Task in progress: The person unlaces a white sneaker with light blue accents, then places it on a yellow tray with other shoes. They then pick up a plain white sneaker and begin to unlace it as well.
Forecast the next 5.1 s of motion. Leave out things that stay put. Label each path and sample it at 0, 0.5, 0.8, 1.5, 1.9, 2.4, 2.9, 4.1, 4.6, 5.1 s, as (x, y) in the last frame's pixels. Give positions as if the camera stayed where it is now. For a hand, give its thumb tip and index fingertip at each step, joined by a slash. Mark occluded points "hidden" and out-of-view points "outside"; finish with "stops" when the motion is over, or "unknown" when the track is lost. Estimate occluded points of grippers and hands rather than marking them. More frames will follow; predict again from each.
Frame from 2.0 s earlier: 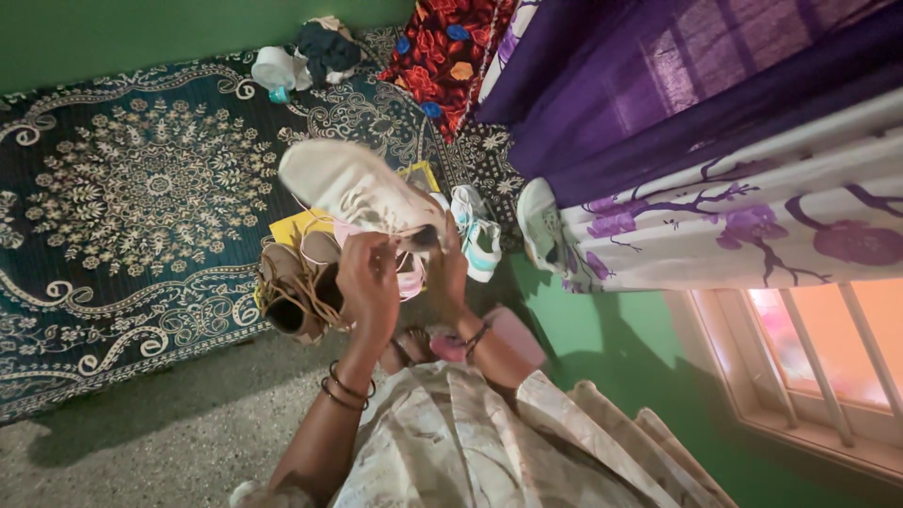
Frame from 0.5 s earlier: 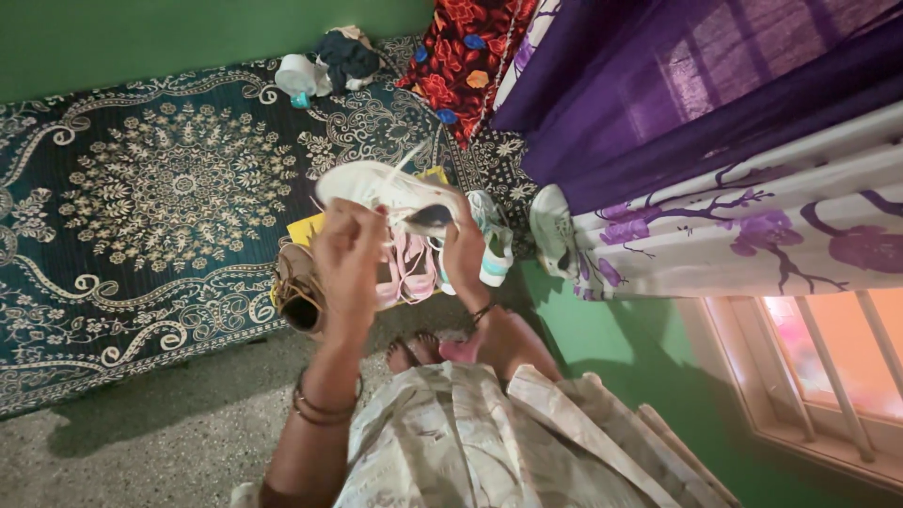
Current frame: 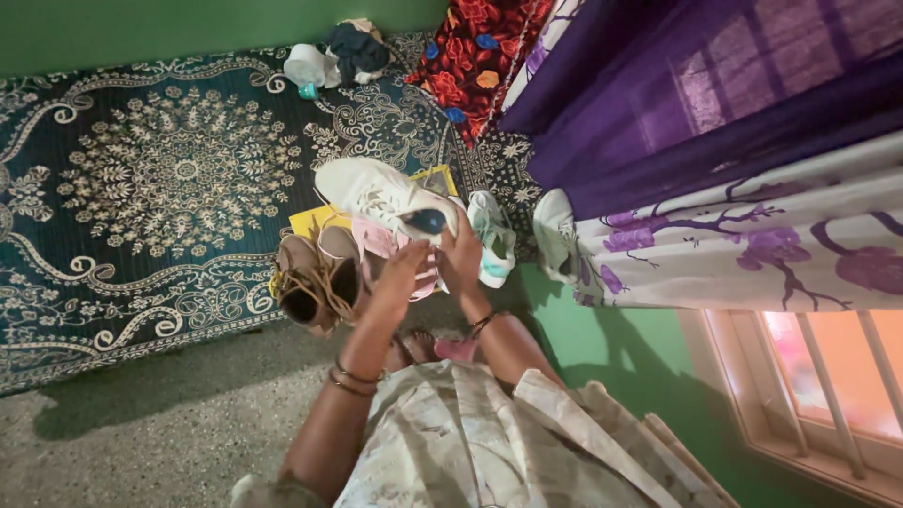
plain white sneaker: (387, 196) (357, 176) (342, 182) (410, 179) (389, 177) (378, 191) (381, 204) (371, 206) (371, 190) (386, 183)
left hand: (417, 247)/(428, 243) (392, 226)/(395, 216) (378, 217)/(389, 207) (399, 226)/(406, 229) (378, 219)/(385, 224) (379, 221)/(381, 217) (382, 238)/(382, 234) (351, 217)/(356, 212) (352, 213)/(363, 206) (364, 215)/(373, 204)
right hand: (445, 228)/(455, 204) (402, 247)/(406, 227) (401, 257)/(397, 237) (399, 239)/(389, 241) (392, 261)/(405, 228) (376, 214)/(380, 206) (382, 228)/(387, 226) (402, 266)/(401, 289) (396, 284)/(374, 283) (377, 242)/(380, 234)

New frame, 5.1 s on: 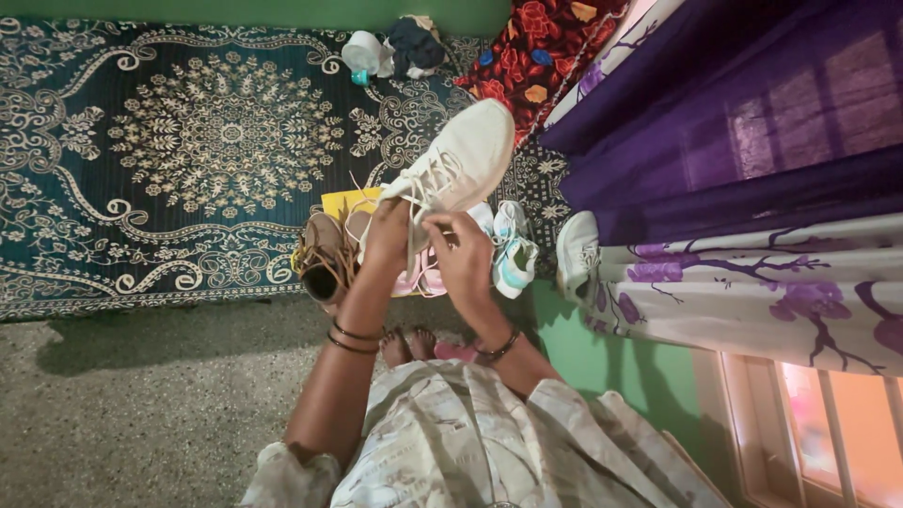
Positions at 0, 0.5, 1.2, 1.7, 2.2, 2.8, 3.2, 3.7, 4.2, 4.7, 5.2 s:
plain white sneaker: (440, 172) (441, 182) (434, 179) (429, 178) (427, 193) (422, 198) (412, 200) (415, 206) (420, 217) (356, 203) (385, 200)
left hand: (409, 199)/(419, 191) (424, 208)/(429, 213) (411, 211)/(412, 203) (420, 214)/(416, 205) (420, 228)/(421, 215) (416, 227)/(416, 219) (409, 230)/(406, 217) (414, 233)/(411, 226) (406, 230)/(409, 216) (346, 208)/(345, 200) (376, 225)/(376, 211)
right hand: (426, 226)/(430, 219) (457, 199)/(454, 196) (506, 222)/(501, 245) (426, 244)/(438, 230) (427, 234)/(437, 229) (426, 247)/(428, 240) (451, 257)/(453, 251) (422, 239)/(426, 228) (432, 248)/(425, 253) (478, 370)/(473, 367) (386, 223)/(385, 210)

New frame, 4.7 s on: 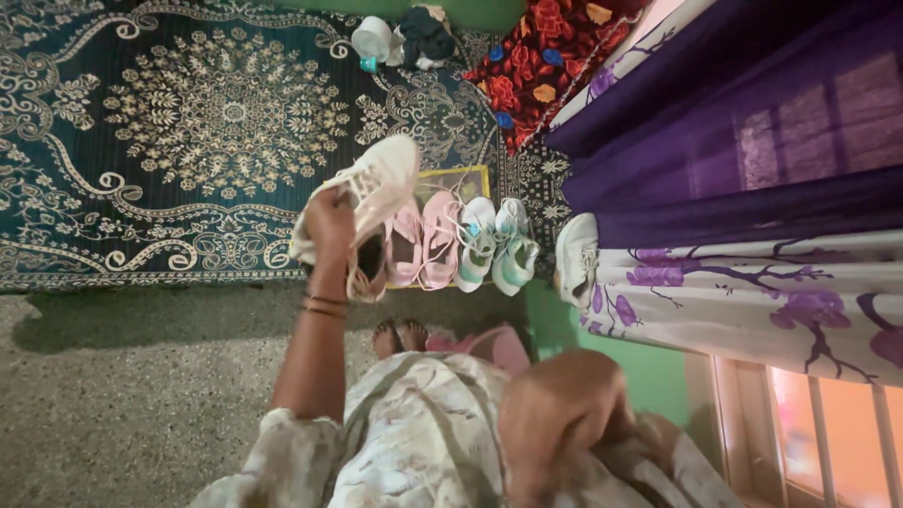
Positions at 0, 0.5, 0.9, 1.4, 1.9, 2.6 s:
plain white sneaker: (361, 190) (395, 189) (391, 194) (399, 193) (394, 194) (380, 201)
left hand: (352, 195)/(351, 186) (384, 215)/(384, 200) (378, 219)/(382, 206) (378, 220)/(385, 211) (366, 206)/(374, 193) (351, 213)/(355, 197)
right hand: (486, 368)/(480, 365) (395, 213)/(395, 200) (396, 230)/(400, 225) (392, 233)/(398, 245) (396, 286)/(391, 290) (405, 305)/(383, 312)

